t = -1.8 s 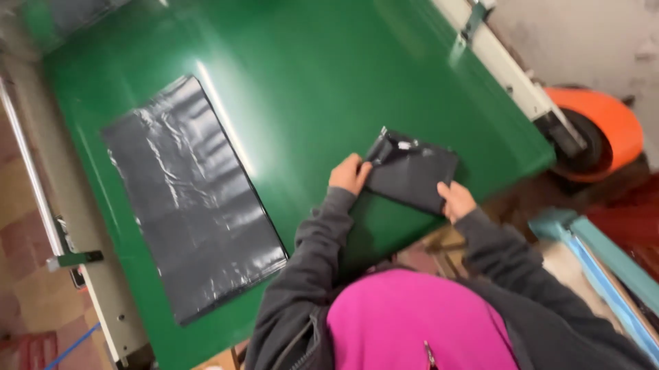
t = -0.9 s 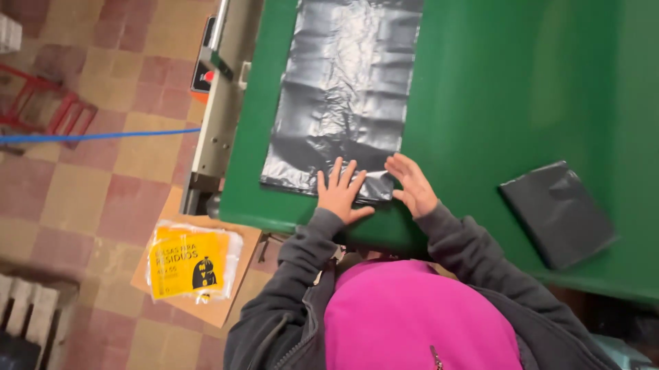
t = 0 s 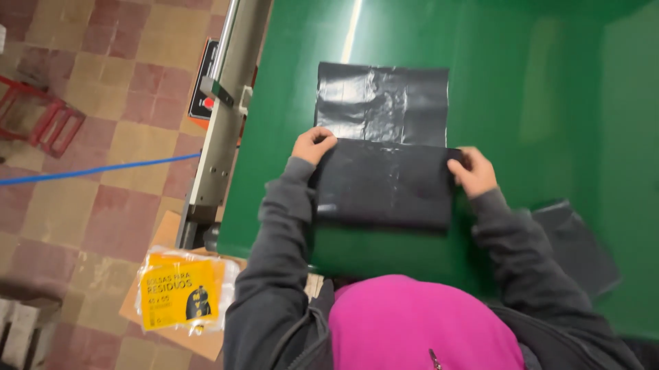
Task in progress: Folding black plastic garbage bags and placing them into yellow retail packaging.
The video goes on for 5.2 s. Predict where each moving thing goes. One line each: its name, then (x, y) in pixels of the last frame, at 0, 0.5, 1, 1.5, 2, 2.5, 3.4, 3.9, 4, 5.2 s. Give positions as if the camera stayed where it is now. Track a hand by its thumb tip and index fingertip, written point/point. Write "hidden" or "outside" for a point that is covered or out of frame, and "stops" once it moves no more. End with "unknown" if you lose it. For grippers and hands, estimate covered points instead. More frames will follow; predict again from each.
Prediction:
black garbage bag bundle: (383, 147) (379, 146) (377, 152) (372, 188) (391, 196) (421, 205) (394, 209) (408, 214) (406, 224) (397, 250)
yellow printed retail pouch: (181, 294) (181, 294) (181, 294) (181, 294) (181, 294) (181, 294) (167, 294) (184, 290) (184, 290) (377, 161)
left hand: (334, 143)/(332, 141) (316, 140)/(311, 140) (316, 135)/(311, 136) (308, 157)/(299, 150) (353, 247)/(352, 239) (404, 187)/(389, 178) (230, 295)/(225, 295) (194, 290)/(193, 290) (163, 298)/(170, 299) (413, 210)/(415, 201)
right hand: (450, 163)/(454, 153) (417, 87)/(429, 71) (419, 100)/(424, 93) (416, 224)/(413, 212) (361, 246)/(361, 221) (446, 230)/(434, 222) (392, 209)/(400, 195) (411, 220)/(414, 210) (415, 225)/(414, 213) (416, 253)/(420, 229)

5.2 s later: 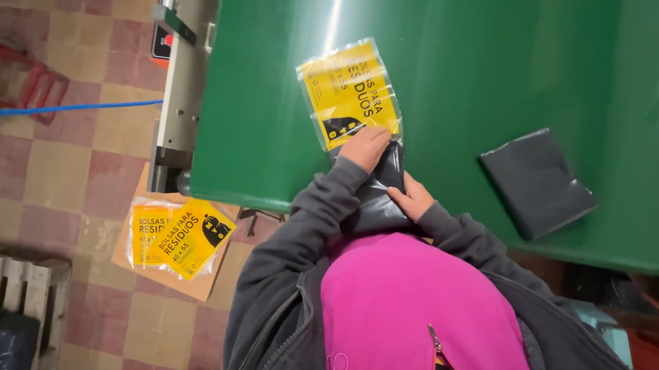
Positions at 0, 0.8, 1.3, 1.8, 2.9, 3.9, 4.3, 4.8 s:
black garbage bag bundle: (536, 184) (536, 184) (536, 184) hidden (533, 194) (548, 240) (525, 249) (468, 225)
black garbage bag bundle: (376, 190) (360, 184) (366, 210) hidden hidden hidden hidden hidden
yellow printed retail pouch: (349, 96) (333, 105) (344, 163) (315, 101) (338, 183) stops
yellow printed retail pouch: (192, 238) (192, 238) (192, 238) (184, 236) (191, 251) (483, 126) (488, 121) (497, 126)
left hand: (385, 144)/(388, 135) (311, 162)/(304, 158) (311, 214)/(308, 208) (231, 214)/(226, 217) (225, 220)/(216, 224) (492, 176)/(493, 161) (497, 170)/(494, 162) (499, 186)/(511, 166)
right hand: (389, 188)/(395, 165) (384, 140)/(384, 142) (408, 181)/(404, 185) (383, 88)/(389, 106) (543, 167)/(574, 161) (554, 261)/(566, 259) (546, 271)/(551, 246) (483, 236)/(489, 214)

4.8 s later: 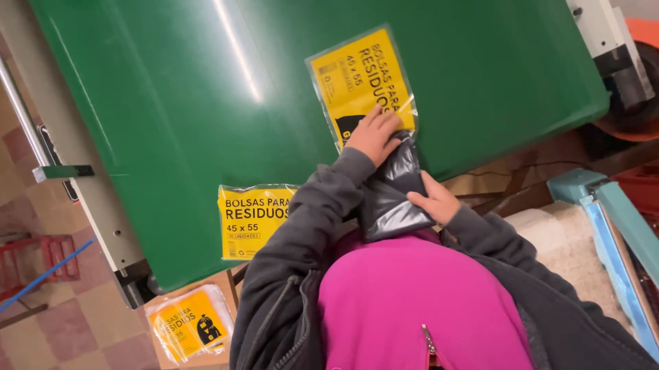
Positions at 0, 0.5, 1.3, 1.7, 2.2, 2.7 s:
black garbage bag bundle: (394, 190) (381, 176) (369, 178) (330, 200) (276, 272) (284, 258)
yellow printed retail pouch: (362, 90) (328, 86) (336, 109) (323, 178) (238, 250) (251, 232)
left hand: (397, 142)/(394, 118) (373, 121)/(368, 115) (336, 172)/(331, 168) (318, 196)/(310, 196) (269, 283)/(258, 280) (293, 226)/(247, 208)
right hand: (411, 192)/(409, 168) (395, 177)/(399, 149) (400, 136)/(408, 144) (394, 118)/(401, 131) (301, 194)/(304, 195) (321, 197)/(326, 195)

